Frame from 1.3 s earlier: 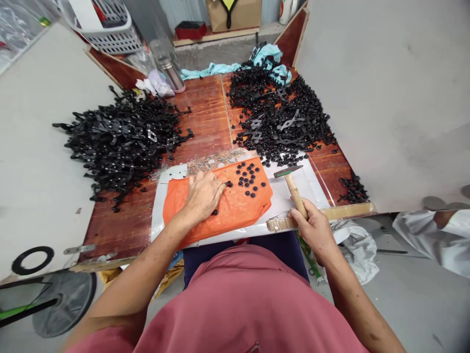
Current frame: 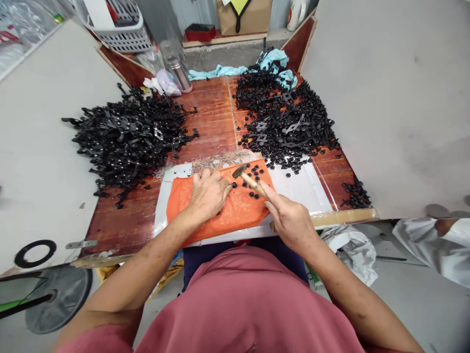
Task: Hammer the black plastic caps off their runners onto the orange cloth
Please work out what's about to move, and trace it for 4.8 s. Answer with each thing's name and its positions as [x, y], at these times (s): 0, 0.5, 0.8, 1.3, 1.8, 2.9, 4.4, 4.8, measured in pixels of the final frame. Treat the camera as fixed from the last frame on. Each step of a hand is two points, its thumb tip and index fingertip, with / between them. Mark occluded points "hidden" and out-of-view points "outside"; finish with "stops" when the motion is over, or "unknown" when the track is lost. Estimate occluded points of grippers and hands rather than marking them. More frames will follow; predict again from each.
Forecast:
small wooden-handled hammer: [256, 186] [250, 190] [251, 190] [261, 184] [274, 195] [272, 196] [262, 194] [250, 186]
right hand: [268, 205]/[259, 183] [265, 204]/[254, 184] [266, 203]/[256, 183] [272, 202]/[263, 180] [284, 210]/[277, 190] [283, 214]/[275, 191] [275, 209]/[266, 188] [264, 203]/[253, 181]

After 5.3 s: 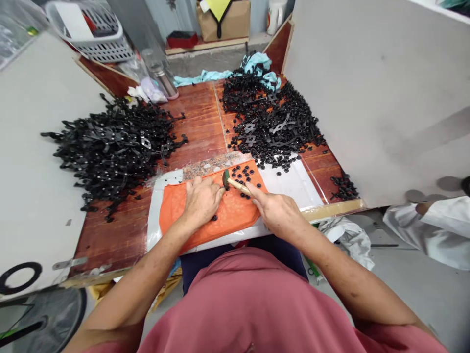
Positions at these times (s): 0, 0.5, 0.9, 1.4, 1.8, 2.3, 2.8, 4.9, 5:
small wooden-handled hammer: [242, 189] [239, 183] [243, 190] [242, 190] [240, 189] [246, 186] [279, 198] [288, 201] [288, 201]
black plastic runner with caps: [220, 201] [221, 200] [221, 203] [217, 207] [217, 204] [217, 204] [221, 199] [239, 203] [239, 203]
left hand: [223, 190]/[220, 196] [223, 189]/[219, 196] [224, 189]/[220, 197] [220, 193]/[218, 200] [219, 192]/[218, 198] [212, 201]/[216, 203] [220, 191]/[224, 180] [236, 197]/[237, 195] [236, 197]/[236, 195]
right hand: [257, 202]/[247, 182] [258, 198]/[247, 177] [259, 203]/[247, 182] [257, 201]/[246, 184] [254, 203]/[245, 184] [260, 197]/[246, 178] [288, 212]/[281, 194] [289, 216]/[283, 215] [289, 216]/[282, 213]

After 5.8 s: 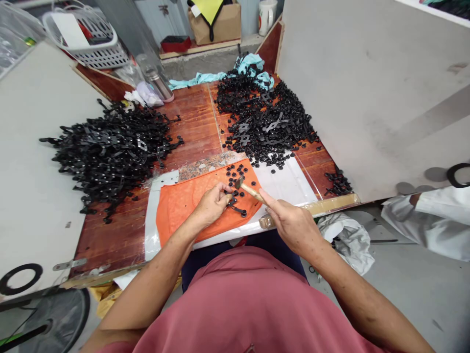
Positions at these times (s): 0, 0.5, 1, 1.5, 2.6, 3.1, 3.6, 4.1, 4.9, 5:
small wooden-handled hammer: [254, 194] [249, 197] [301, 140] [301, 110] [286, 202] [276, 202] [262, 193] [257, 198] [281, 198] [281, 198]
black plastic runner with caps: hidden hidden hidden hidden [235, 200] [236, 202] [237, 202] [236, 202] [236, 187] [237, 188]
left hand: [231, 196]/[231, 193] [231, 197]/[231, 197] [155, 160]/[154, 147] [227, 190]/[233, 176] [232, 196]/[226, 209] [234, 198]/[227, 212] [234, 197]/[229, 211] [235, 202]/[235, 196] [235, 189]/[235, 187] [236, 189]/[234, 188]
right hand: [271, 210]/[260, 190] [264, 212]/[254, 194] [299, 154]/[298, 151] [298, 129]/[296, 134] [292, 217]/[287, 201] [289, 218]/[281, 198] [276, 212]/[267, 189] [271, 214]/[263, 195] [289, 212]/[284, 195] [289, 212]/[284, 195]

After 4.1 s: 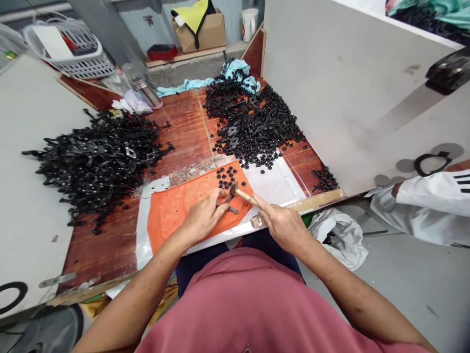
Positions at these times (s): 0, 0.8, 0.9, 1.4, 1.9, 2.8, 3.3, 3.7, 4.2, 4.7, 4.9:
small wooden-handled hammer: [248, 198] [271, 197] [271, 197] [271, 197] [258, 186] [239, 195] [250, 199] [266, 196] [258, 190] [239, 191] [251, 188]
black plastic runner with caps: [228, 204] [227, 189] [228, 190] [229, 190] [228, 191] [224, 205] [238, 220] [207, 188] [209, 203] [224, 217] [204, 192]
left hand: [226, 204]/[226, 198] [226, 191]/[226, 189] [227, 191]/[225, 190] [227, 191]/[225, 192] [227, 192]/[225, 193] [223, 191]/[221, 194] [228, 232]/[239, 213] [204, 188]/[212, 181] [213, 188]/[220, 184] [218, 208]/[222, 206] [198, 182]/[202, 185]
right hand: [262, 213]/[253, 195] [279, 210]/[274, 194] [279, 211]/[274, 194] [280, 210]/[274, 193] [266, 204]/[259, 184] [237, 215]/[235, 209] [240, 214]/[239, 213] [258, 204]/[255, 197] [248, 197]/[247, 190] [224, 200]/[232, 202] [241, 199]/[242, 197]

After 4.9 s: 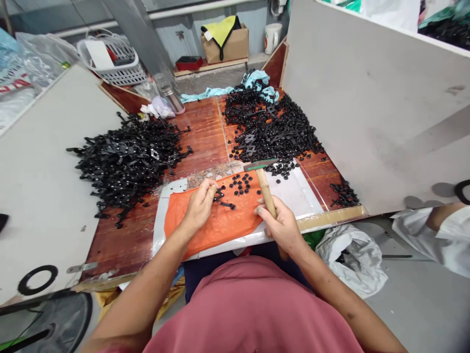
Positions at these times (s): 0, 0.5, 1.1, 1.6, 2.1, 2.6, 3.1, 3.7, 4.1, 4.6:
small wooden-handled hammer: [268, 198] [274, 203] [254, 190] [246, 187] [248, 182] [264, 179] [275, 201] [275, 202] [252, 196] [258, 198]
black plastic runner with caps: [221, 198] [225, 191] [226, 192] [228, 192] [228, 191] [223, 192] [230, 199] stops
left hand: [216, 188]/[219, 191] [222, 179]/[223, 186] [224, 179]/[223, 184] [223, 180]/[225, 183] [223, 179]/[223, 183] [219, 178]/[221, 185] [226, 185]/[227, 192] [228, 187]/[229, 192] stops
right hand: [257, 208]/[258, 206] [273, 217]/[268, 215] [266, 204]/[257, 185] [260, 198]/[250, 181] [260, 199]/[250, 181] [274, 193]/[268, 174] [285, 218]/[279, 201] [285, 217]/[278, 198] [267, 211]/[257, 191] [270, 212]/[261, 192]

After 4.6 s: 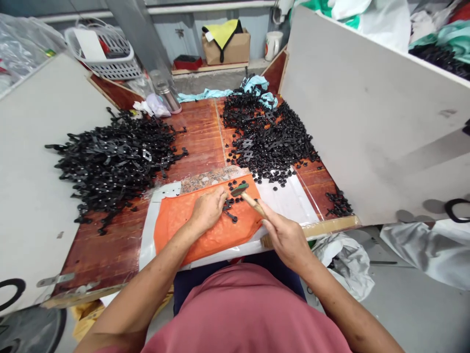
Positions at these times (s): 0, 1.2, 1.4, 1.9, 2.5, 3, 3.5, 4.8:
small wooden-handled hammer: [255, 206] [279, 210] [279, 210] [278, 210] [279, 210] [280, 211] [252, 195] [237, 191]
black plastic runner with caps: hidden [250, 143] [244, 138] [212, 182] [216, 195] [217, 198] stops
left hand: [225, 195]/[226, 198] [245, 155]/[253, 154] [244, 141]/[242, 126] [216, 174]/[214, 172] [216, 183]/[214, 189] [215, 187]/[215, 190] [217, 190]/[217, 188] [212, 201]/[219, 192]
right hand: [266, 221]/[258, 200] [287, 222]/[278, 206] [287, 221]/[278, 207] [284, 221]/[277, 208] [284, 221]/[278, 209] [284, 222]/[279, 209] [265, 207]/[256, 191] [248, 202]/[239, 186]

